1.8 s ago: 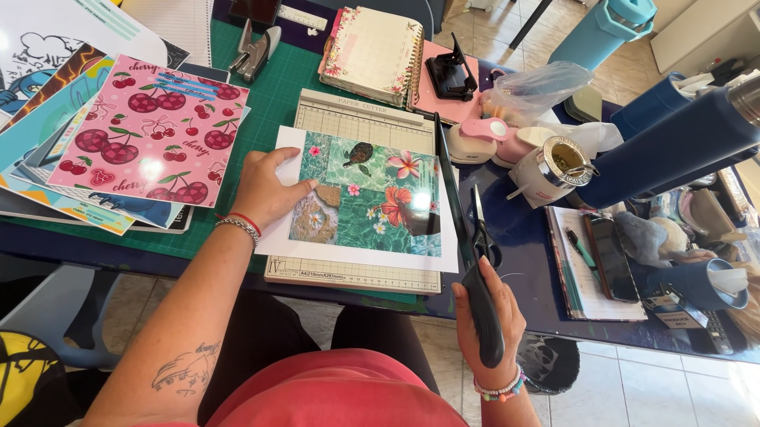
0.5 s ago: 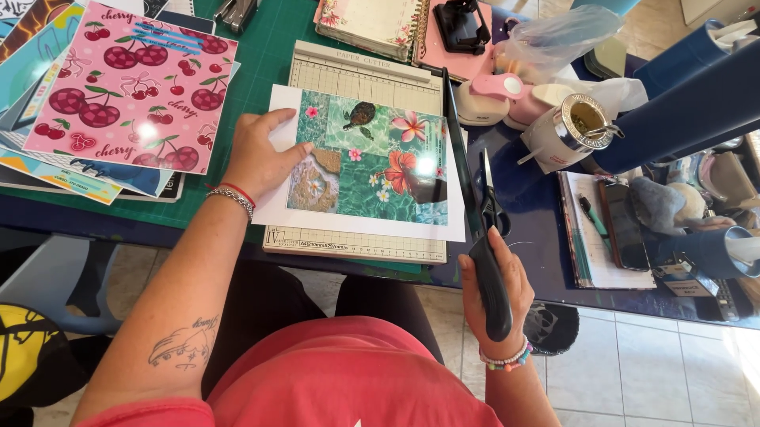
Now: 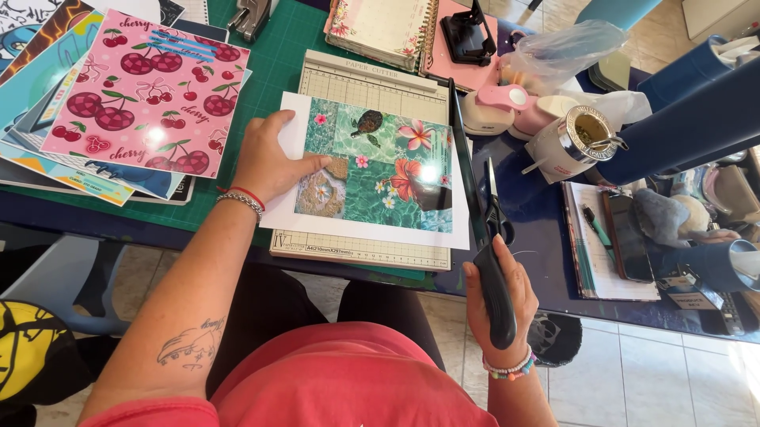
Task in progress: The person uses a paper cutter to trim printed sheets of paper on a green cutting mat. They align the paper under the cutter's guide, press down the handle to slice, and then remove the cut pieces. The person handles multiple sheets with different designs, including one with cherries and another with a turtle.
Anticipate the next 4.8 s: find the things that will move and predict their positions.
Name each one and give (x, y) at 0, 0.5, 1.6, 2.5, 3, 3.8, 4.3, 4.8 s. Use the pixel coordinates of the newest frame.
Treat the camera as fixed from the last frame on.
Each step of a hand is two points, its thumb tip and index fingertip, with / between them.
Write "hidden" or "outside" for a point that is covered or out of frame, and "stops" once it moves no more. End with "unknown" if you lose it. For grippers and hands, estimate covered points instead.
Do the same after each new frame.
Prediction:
left hand: (327, 161)/(291, 113) (326, 161)/(290, 113) (330, 193)/(316, 155) (402, 232)/(389, 174) (401, 231)/(389, 174) (449, 230)/(448, 158) (447, 231)/(450, 153) (444, 236)/(448, 156)
right hand: (465, 267)/(499, 242) (466, 269)/(499, 243) (438, 275)/(464, 238) (469, 247)/(484, 231) (464, 245)/(472, 233) (464, 248)/(466, 240) (464, 249)/(465, 233) (467, 257)/(465, 239)

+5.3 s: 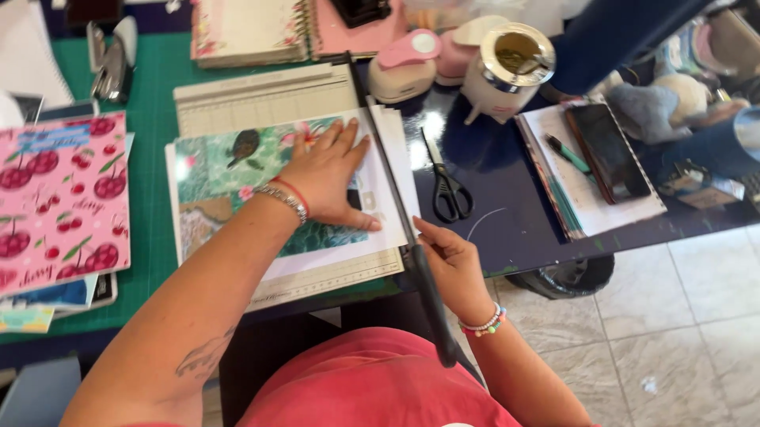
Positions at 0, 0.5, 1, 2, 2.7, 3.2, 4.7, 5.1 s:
turtle and flower printed sheets: (291, 196) (289, 195) (291, 194) (289, 198) (271, 203) (302, 232) (286, 225) (266, 204)
black paper cutter blade arm with handle: (406, 221) (406, 221) (406, 221) (384, 212) (382, 238) (372, 237) (377, 229) (380, 228)
left hand: (385, 231)/(368, 141) (384, 228)/(367, 140) (386, 227)/(368, 138) (387, 235)/(368, 131) (374, 223)/(368, 152) (284, 214)/(274, 167) (209, 235)/(191, 225) (180, 223)/(170, 214)
right hand: (419, 244)/(418, 222) (415, 240)/(421, 222) (419, 239)/(424, 225) (420, 332)/(421, 293) (423, 322)/(436, 286) (429, 310)/(441, 273) (422, 300)/(435, 273) (423, 302)/(435, 276)

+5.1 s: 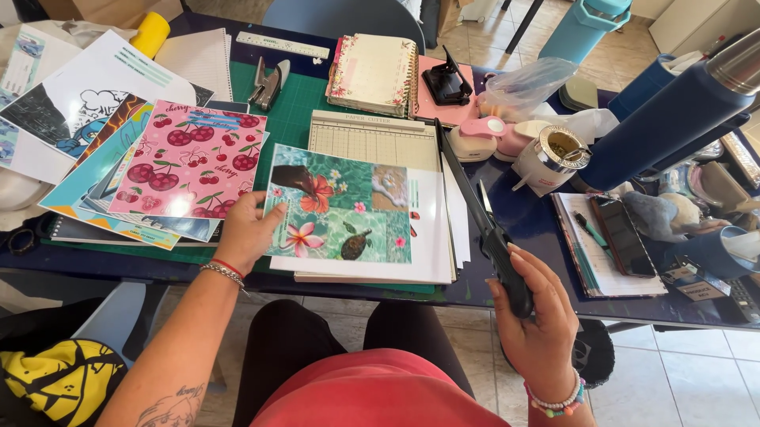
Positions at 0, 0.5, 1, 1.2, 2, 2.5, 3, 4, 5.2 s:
turtle and flower printed sheets: (349, 211) (346, 206) (351, 190) (355, 189) (378, 208) (382, 206) (385, 208) (378, 209) (380, 211)
left hand: (285, 206)/(275, 199) (280, 204)/(273, 194) (296, 196)/(283, 178) (299, 200)/(282, 176) (326, 216)/(305, 183) (324, 221)/(311, 195) (329, 223)/(318, 198) (320, 237)/(301, 212) (315, 241)/(305, 220)
right hand: (494, 285)/(513, 260) (493, 288)/(509, 265) (490, 287)/(510, 266) (489, 286)/(522, 256) (428, 282)/(434, 243) (430, 279)/(438, 243) (443, 260)/(448, 235) (435, 267)/(442, 237) (433, 267)/(446, 237)

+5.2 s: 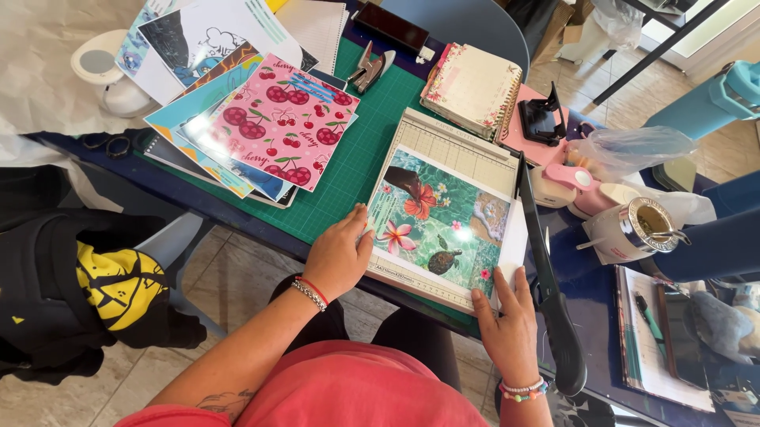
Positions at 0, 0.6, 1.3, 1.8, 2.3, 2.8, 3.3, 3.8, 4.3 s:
right hand: (476, 297)/(497, 271) (492, 292)/(519, 270) (492, 290)/(487, 269) (471, 296)/(485, 268) (481, 295)/(494, 272) (487, 292)/(507, 272) (499, 286)/(522, 267) stops

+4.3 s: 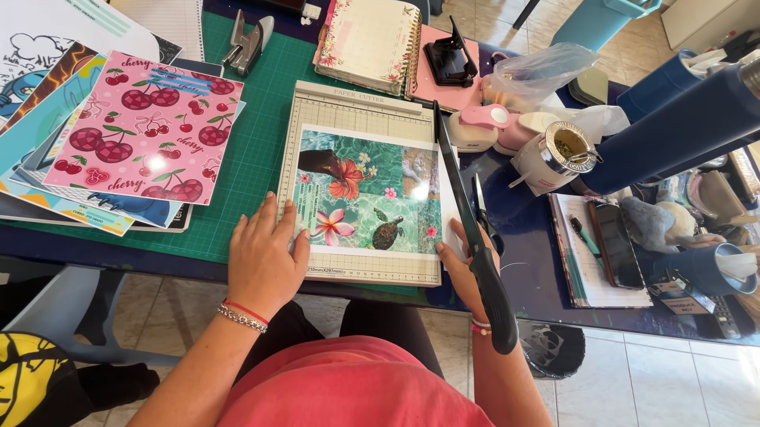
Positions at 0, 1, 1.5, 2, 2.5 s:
left hand: (304, 232)/(293, 205) (307, 230)/(293, 206) (308, 229)/(293, 206) (308, 230)/(294, 206) (401, 238)/(401, 200)

